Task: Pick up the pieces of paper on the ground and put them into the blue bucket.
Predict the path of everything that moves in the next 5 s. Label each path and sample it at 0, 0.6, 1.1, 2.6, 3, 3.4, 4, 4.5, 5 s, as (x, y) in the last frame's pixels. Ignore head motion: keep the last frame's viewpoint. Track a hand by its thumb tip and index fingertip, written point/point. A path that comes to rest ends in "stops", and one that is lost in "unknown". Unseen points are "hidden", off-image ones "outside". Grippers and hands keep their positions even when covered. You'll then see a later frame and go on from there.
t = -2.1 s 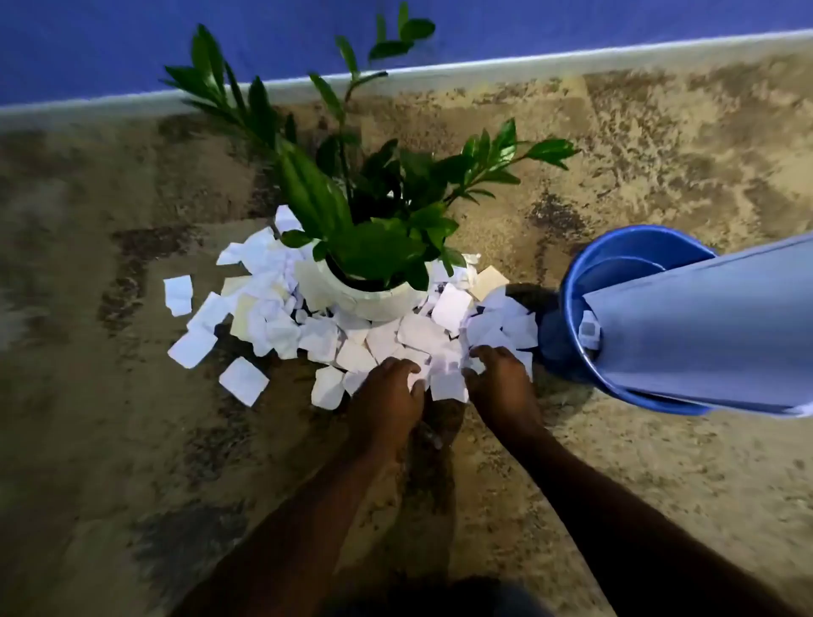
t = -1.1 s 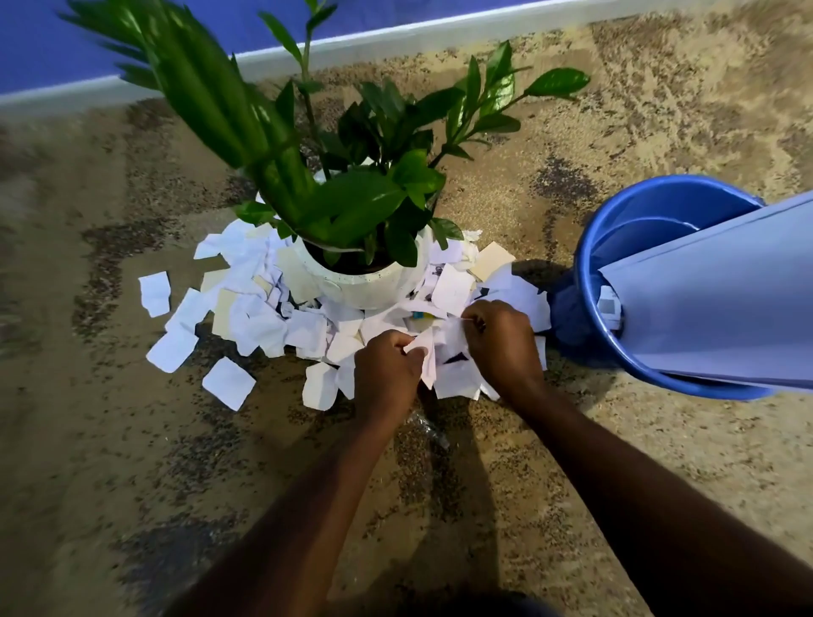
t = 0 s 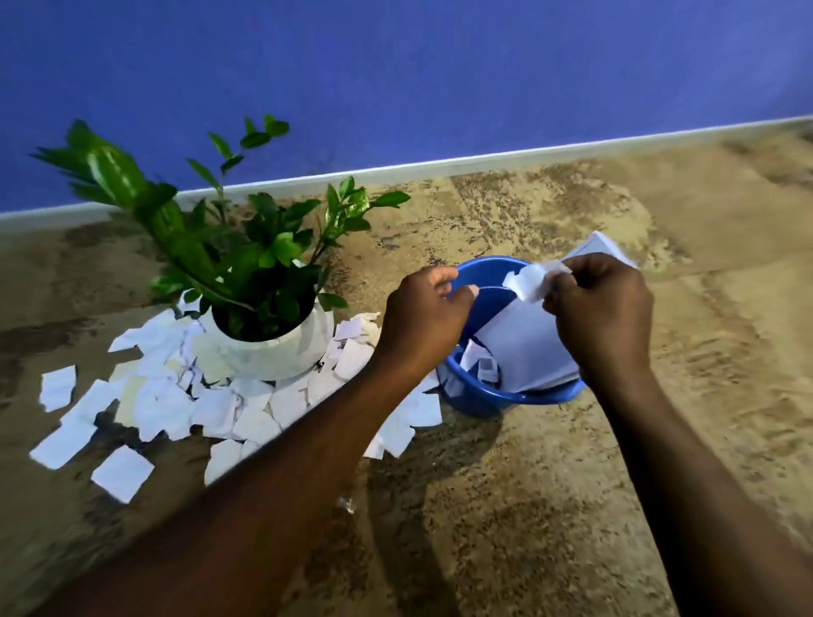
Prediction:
white paper scraps: (535, 280) (472, 361) hidden hidden hidden hidden hidden hidden hidden
clear plastic wrapper: (346, 505) (346, 505) (346, 505) hidden hidden hidden (474, 288) hidden hidden
white paper scrap: hidden hidden hidden (349, 426) (351, 446) (359, 414) (498, 288) hidden hidden
left hand: (473, 285)/(456, 270) (356, 418)/(352, 412) (365, 433)/(360, 414) (347, 470)/(334, 449) (332, 476)/(334, 465) (334, 441)/(336, 444) (479, 291)/(474, 284) (404, 325)/(402, 299) (358, 419)/(339, 384)
right hand: (563, 278)/(550, 287) (401, 428)/(407, 404) (387, 439)/(391, 421) (367, 435)/(365, 408) (358, 457)/(346, 427) (363, 424)/(363, 418) (529, 280)/(516, 291) (452, 323)/(450, 309) (370, 430)/(385, 389)

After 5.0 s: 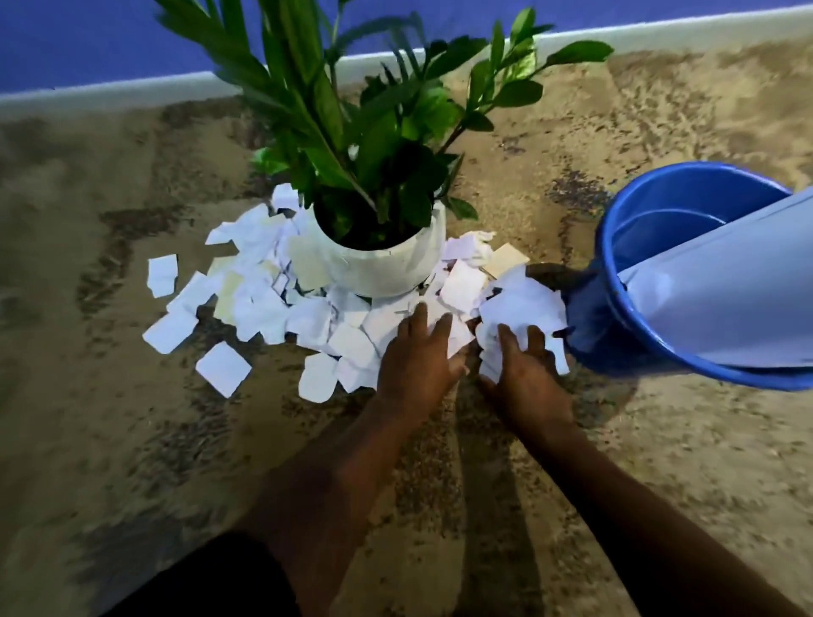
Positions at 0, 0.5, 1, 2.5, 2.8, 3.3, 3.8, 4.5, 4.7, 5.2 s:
white paper scraps: (438, 324) (449, 323) (464, 272) hidden hidden hidden hidden hidden hidden hidden
white paper scraps: (508, 324) (509, 307) (510, 279) hidden hidden hidden hidden hidden hidden hidden
bunch of white paper scraps: hidden hidden hidden (510, 348) (512, 339) (513, 284) (689, 185) (718, 224) (712, 240) (663, 311)
left hand: (465, 356)/(445, 312) (443, 332)/(443, 315) (447, 280)/(448, 282) (420, 373)/(408, 345) (411, 341)/(409, 340) (481, 275)/(476, 273) (664, 182)/(652, 208) (695, 245)/(699, 212) (702, 233)/(707, 179) (480, 284)/(473, 255)
right hand: (477, 371)/(499, 326) (485, 331)/(492, 320) (535, 277)/(522, 278) (487, 377)/(505, 338) (499, 359)/(505, 345) (522, 310)/(518, 295) (730, 191)/(711, 201) (741, 235)/(738, 233) (719, 248)/(742, 214) (514, 291)/(522, 262)

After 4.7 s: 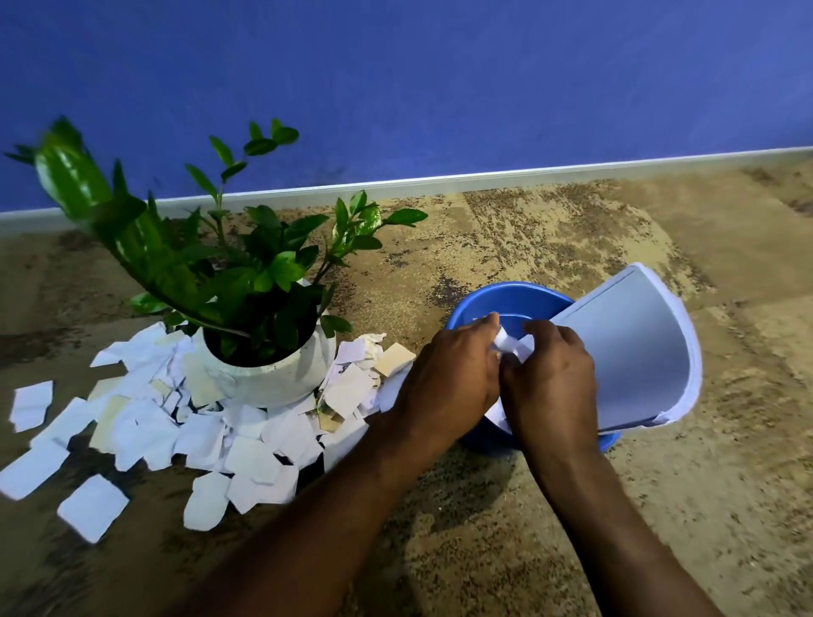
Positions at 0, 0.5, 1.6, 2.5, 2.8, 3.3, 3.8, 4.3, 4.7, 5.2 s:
bunch of white paper scraps: (511, 345) (490, 401) hidden hidden hidden hidden hidden hidden hidden hidden
bunch of white paper scraps: hidden hidden (365, 397) (363, 385) (405, 325) (491, 390) hidden hidden hidden hidden
white paper scraps: hidden hidden hidden hidden hidden hidden hidden (291, 429) (291, 428) (312, 378)
white paper scrap: hidden hidden hidden hidden hidden hidden (344, 442) (331, 456) (336, 448) (376, 384)
left hand: (495, 343)/(494, 303) (358, 388)/(352, 362) (342, 401)/(342, 399) (337, 385)/(341, 391) (377, 340)/(385, 334) (480, 373)/(468, 333) (329, 438)/(309, 411) (306, 460)/(294, 429) (285, 455)/(282, 423) (288, 381)/(297, 348)
right hand: (513, 351)/(524, 325) (380, 394)/(386, 368) (382, 405)/(389, 406) (378, 379)/(382, 394) (420, 325)/(420, 342) (520, 367)/(548, 343) (362, 433)/(365, 399) (317, 471)/(320, 436) (331, 444)/(329, 447) (372, 369)/(367, 341)

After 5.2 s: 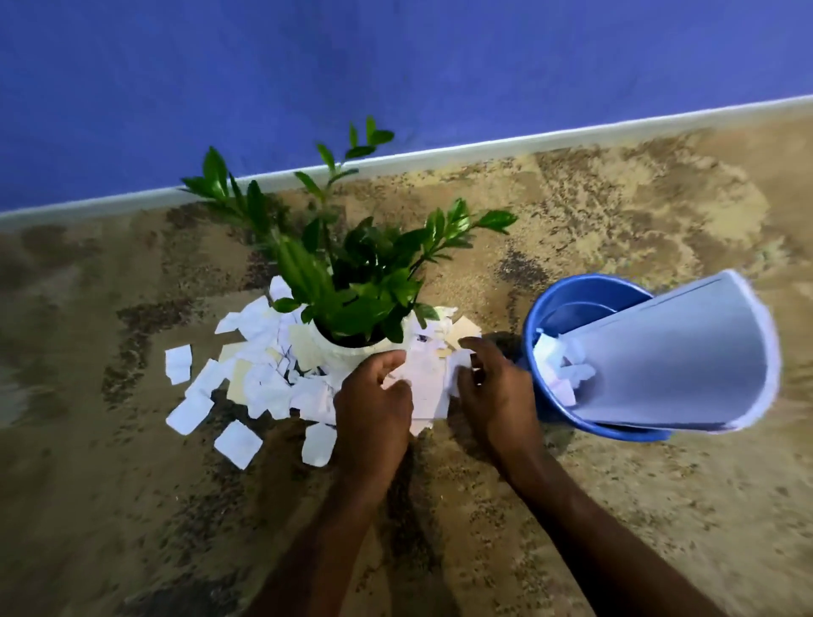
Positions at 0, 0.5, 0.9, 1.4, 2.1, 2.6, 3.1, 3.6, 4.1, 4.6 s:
white paper scraps: (420, 375) (584, 312) (596, 302) (570, 341) hidden hidden hidden hidden hidden hidden
white paper scrap: (460, 369) (622, 313) (614, 328) (606, 351) (595, 380) (595, 380) (595, 380) (595, 380) hidden hidden
bunch of white paper scraps: hidden hidden hidden hidden (430, 336) (418, 340) (418, 344) (429, 360) (613, 291) (640, 306)
white paper scrap: hidden hidden hidden hidden hidden hidden (384, 384) (410, 409) (541, 321) (568, 317)
left hand: (401, 377)/(406, 350) (595, 304)/(589, 291) (609, 298)/(593, 291) (520, 300)/(533, 293) (432, 396)/(414, 372) (428, 405)/(406, 376) (411, 408)/(395, 380) (417, 402)/(417, 401) (541, 328)/(559, 312) (569, 322)/(593, 297)
right hand: (465, 366)/(460, 341) (659, 287)/(651, 295) (662, 301)/(645, 304) (631, 292)/(624, 281) (427, 357)/(443, 310) (417, 360)/(420, 342) (421, 358)/(427, 360) (448, 367)/(449, 370) (612, 299)/(617, 310) (671, 295)/(661, 298)

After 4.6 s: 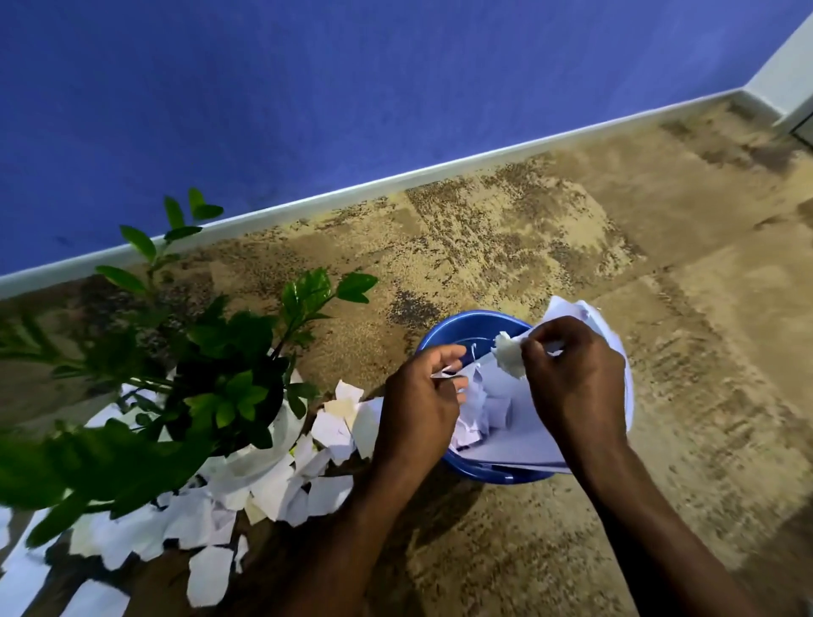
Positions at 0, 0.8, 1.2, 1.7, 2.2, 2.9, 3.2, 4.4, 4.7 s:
bunch of white paper scraps: (511, 352) (439, 391) hidden hidden hidden hidden hidden hidden hidden
white paper scraps: hidden hidden hidden hidden (322, 456) (322, 446) (401, 403) hidden hidden
white paper scraps: hidden hidden hidden (337, 419) (340, 426) (376, 400) (480, 332) (485, 399) (485, 399)
left hand: (450, 380)/(466, 350) (421, 386)/(423, 349) (334, 457)/(321, 427) (345, 475)/(320, 450) (317, 468)/(313, 457) (332, 456)/(319, 426) (408, 400)/(395, 365) (348, 460)/(327, 435) (365, 478)/(305, 445)
right hand: (534, 338)/(527, 342) (478, 357)/(473, 361) (344, 453)/(355, 425) (325, 461)/(330, 410) (338, 445)/(338, 432) (361, 429)/(351, 431) (483, 368)/(478, 382) (355, 477)/(366, 442) (353, 477)/(366, 420)

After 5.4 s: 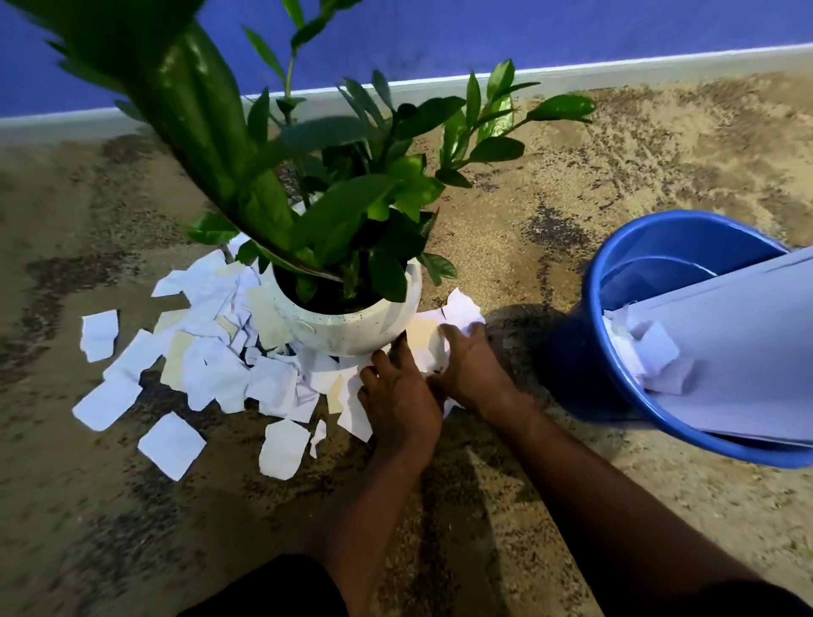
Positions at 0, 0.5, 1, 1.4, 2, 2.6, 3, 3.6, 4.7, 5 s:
white and cream paper scraps: (429, 341) (421, 363) (492, 363) (689, 287) (703, 282) (667, 337) stops
paper scraps with colorful wrapper: (368, 388) (361, 381) (416, 359) (608, 298) (611, 279) (716, 295) hidden hidden hidden hidden
white and cream paper scraps: hidden hidden (359, 427) (359, 427) (359, 427) (359, 427) (359, 427) (359, 427) (362, 417) (411, 387)
bunch of white paper scraps: hidden hidden hidden (449, 342) (449, 342) (449, 342) (449, 342) (449, 342) (427, 341) (470, 328)
left hand: (438, 382)/(397, 333) (399, 399)/(389, 369) (470, 388)/(472, 344) (692, 325)/(692, 279) (687, 332)/(680, 264) (711, 307)/(710, 251) (701, 325)/(731, 213) (396, 439)/(321, 387) (367, 425)/(335, 384) (435, 398)/(391, 345)
right hand: (421, 380)/(440, 334) (436, 380)/(437, 380) (528, 333)/(500, 332) (778, 285)/(731, 254) outside outside/(812, 229) outside (409, 387)/(451, 315) (447, 356)/(444, 358) (485, 346)/(486, 309)

